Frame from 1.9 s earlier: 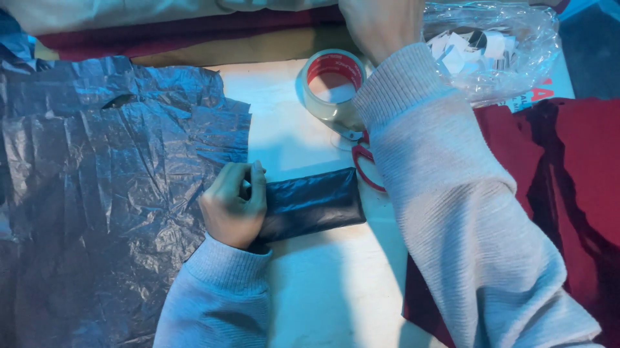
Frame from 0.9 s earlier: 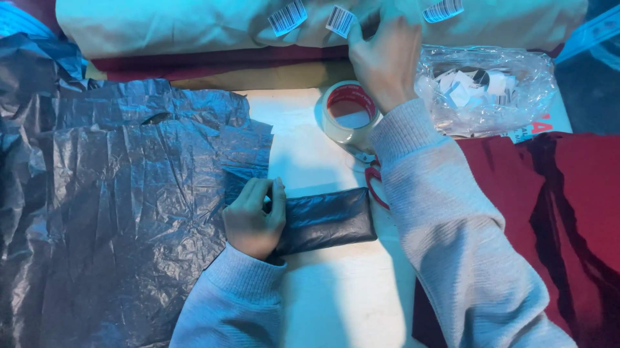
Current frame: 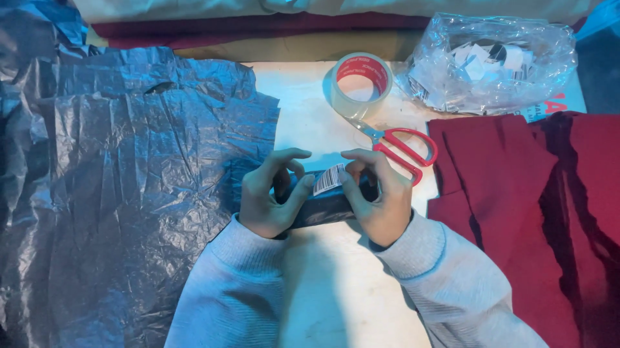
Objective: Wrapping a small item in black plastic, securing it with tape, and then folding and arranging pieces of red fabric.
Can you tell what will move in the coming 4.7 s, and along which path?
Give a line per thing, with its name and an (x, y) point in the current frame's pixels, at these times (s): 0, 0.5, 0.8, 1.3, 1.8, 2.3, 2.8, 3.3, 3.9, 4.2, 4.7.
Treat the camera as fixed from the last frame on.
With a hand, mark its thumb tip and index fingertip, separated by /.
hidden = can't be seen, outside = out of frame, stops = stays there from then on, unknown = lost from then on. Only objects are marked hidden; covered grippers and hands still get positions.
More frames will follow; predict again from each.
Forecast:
black plastic-wrapped package: (325, 196) (324, 198) (330, 193) (325, 166) (331, 158) stops
white barcode sticker: (329, 179) (333, 187) (347, 177) (346, 171) (347, 167) (341, 167) stops
left hand: (310, 176)/(307, 155) (325, 192)/(324, 165) (332, 231)/(320, 170) (335, 196)/(314, 138) (324, 176)/(291, 125) (321, 167)/(291, 134) (322, 167)/(292, 137) (319, 165)/(291, 139) (321, 164)/(289, 139) (325, 168)/(289, 140) (323, 170)/(288, 138)
right hand: (345, 171)/(344, 155) (353, 177)/(342, 176) (370, 170)/(360, 168) (366, 164)/(357, 162) (368, 163)/(358, 158) (360, 167)/(353, 160) (359, 167)/(352, 160) stops

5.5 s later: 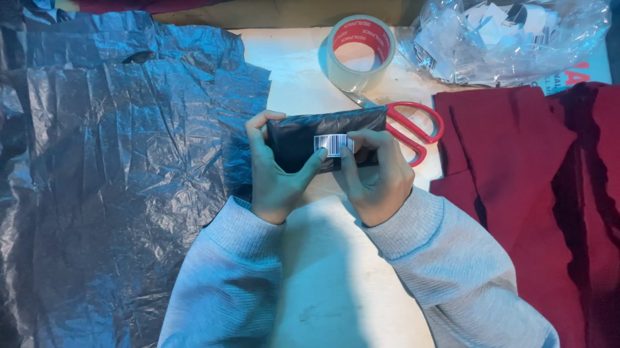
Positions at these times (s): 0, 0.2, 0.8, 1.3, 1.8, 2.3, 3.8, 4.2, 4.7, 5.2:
black plastic-wrapped package: (326, 139) (327, 140) (324, 139) (325, 139) (325, 145) (326, 145) (317, 143) (322, 150) (326, 162) (319, 136)
white barcode sticker: (333, 145) (334, 144) (328, 142) (328, 144) (329, 151) (329, 151) (323, 146) (326, 156) (329, 170) (321, 143)
left hand: (324, 149)/(280, 114) (323, 150)/(280, 113) (312, 150)/(271, 115) (319, 152)/(271, 111) (310, 144)/(274, 120) (311, 146)/(274, 121) (322, 156)/(276, 99) (320, 157)/(286, 96) (319, 154)/(299, 101) (319, 148)/(280, 90)
right hand: (350, 145)/(354, 136) (350, 145)/(358, 134) (349, 136)/(393, 107) (347, 143)/(380, 95) (351, 141)/(379, 103) (342, 143)/(380, 103) (332, 153)/(340, 111) (340, 152)/(341, 115) (334, 152)/(334, 118) (330, 145)/(337, 109)

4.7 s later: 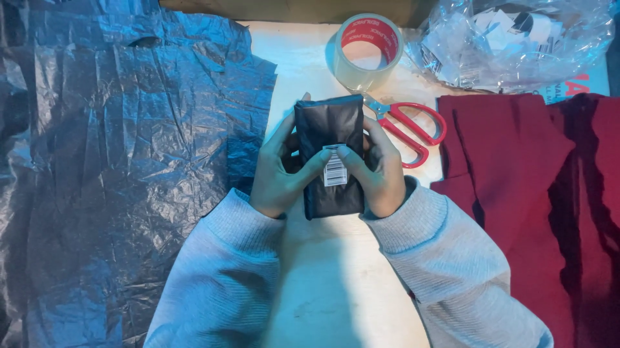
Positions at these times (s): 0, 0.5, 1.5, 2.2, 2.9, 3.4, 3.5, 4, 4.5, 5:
black plastic-wrapped package: (331, 157) (326, 130) (328, 134) (328, 135) (328, 132) (329, 136) (331, 138) (337, 149) stops
white barcode sticker: (334, 165) (328, 137) (332, 139) (331, 140) (332, 138) (333, 144) (335, 147) (338, 158) stops
left hand: (326, 148)/(308, 94) (326, 142)/(290, 81) (330, 152)/(318, 93) (327, 152)/(316, 92) (329, 157)/(316, 93) (324, 144)/(320, 96) (326, 146)/(323, 99) (329, 149)/(326, 99) (326, 143)/(311, 87) (324, 144)/(299, 86)
right hand: (341, 147)/(341, 114) (337, 140)/(345, 104) (334, 143)/(344, 104) (336, 148)/(346, 104) (342, 150)/(348, 102) (338, 148)/(344, 111) (340, 146)/(345, 112) stops

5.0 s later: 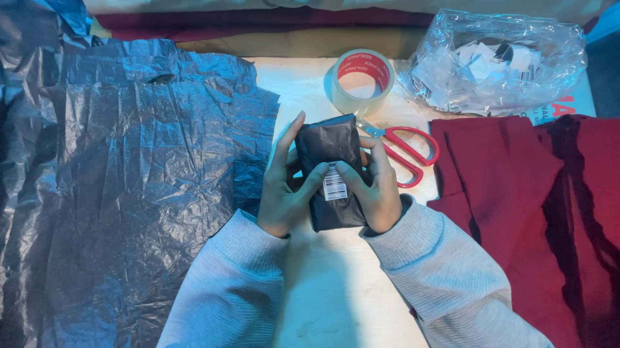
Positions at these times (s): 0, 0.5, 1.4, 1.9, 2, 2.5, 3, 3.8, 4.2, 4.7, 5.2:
black plastic-wrapped package: (332, 172) (331, 172) (325, 134) (331, 144) (331, 145) (330, 148) (330, 149) (333, 156) (336, 155) (338, 155) (339, 160)
white barcode sticker: (334, 181) (334, 181) (324, 138) (335, 149) (334, 149) (334, 152) (333, 153) (336, 163) (340, 162) (343, 164) (345, 167)
left hand: (323, 167)/(299, 116) (318, 166)/(301, 120) (312, 160)/(244, 124) (325, 162)/(270, 124) (323, 162)/(271, 126) (320, 160)/(271, 128) (323, 164)/(272, 129) (317, 162)/(274, 138) (325, 167)/(278, 137) (329, 174)/(276, 146) (338, 174)/(285, 156)
right hand: (339, 166)/(346, 140) (339, 164)/(345, 139) (365, 157)/(400, 117) (339, 155)/(389, 110) (341, 155)/(389, 111) (354, 153)/(390, 114) (353, 154)/(392, 118) (360, 152)/(395, 125) (355, 156)/(398, 122) (357, 161)/(399, 123) (355, 164)/(400, 126)

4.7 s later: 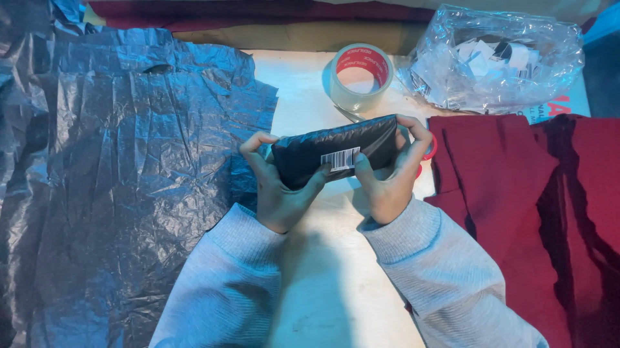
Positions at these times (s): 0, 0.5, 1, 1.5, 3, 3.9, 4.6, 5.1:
black plastic-wrapped package: (336, 151) (337, 155) (334, 152) (329, 151) (349, 99) outside outside hidden
white barcode sticker: (341, 159) (343, 163) (337, 158) (334, 159) (353, 104) outside hidden hidden
left hand: (327, 170)/(274, 140) (336, 170)/(283, 151) (318, 163)/(273, 133) (306, 152)/(273, 127) (272, 141)/(267, 107) (266, 142)/(267, 116) (273, 134)/(272, 113) (314, 146)/(327, 137)
right hand: (356, 157)/(398, 119) (353, 160)/(399, 122) (356, 153)/(402, 120) (354, 146)/(391, 121) (412, 104)/(423, 73) outside outside/(469, 7) (353, 152)/(352, 148)

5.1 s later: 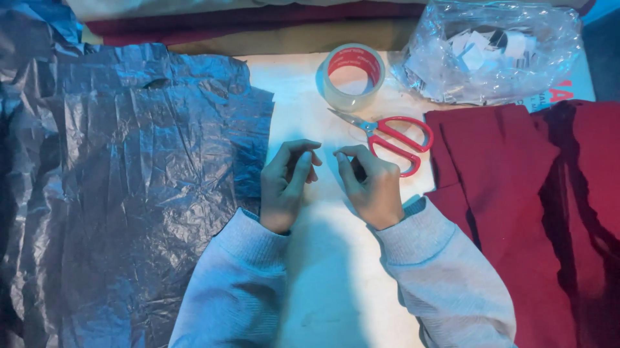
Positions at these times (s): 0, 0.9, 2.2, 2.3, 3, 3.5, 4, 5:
dark red fabric piece: (482, 203) (474, 206) (308, 184) (306, 184) (312, 173) (311, 210) (309, 172) (337, 188)
left hand: (304, 154)/(316, 145) (301, 158)/(311, 151) (237, 147)/(218, 132) (235, 143)/(221, 130) (302, 150)/(268, 134) (265, 152)/(259, 132) (260, 150)/(259, 134) (282, 169)/(288, 161)
right hand: (342, 157)/(340, 153) (438, 136)/(450, 135) (328, 154)/(335, 111) (327, 165)/(333, 123) (314, 128)/(320, 98) (320, 182)/(322, 167) (309, 176)/(302, 153) (377, 182)/(381, 164)

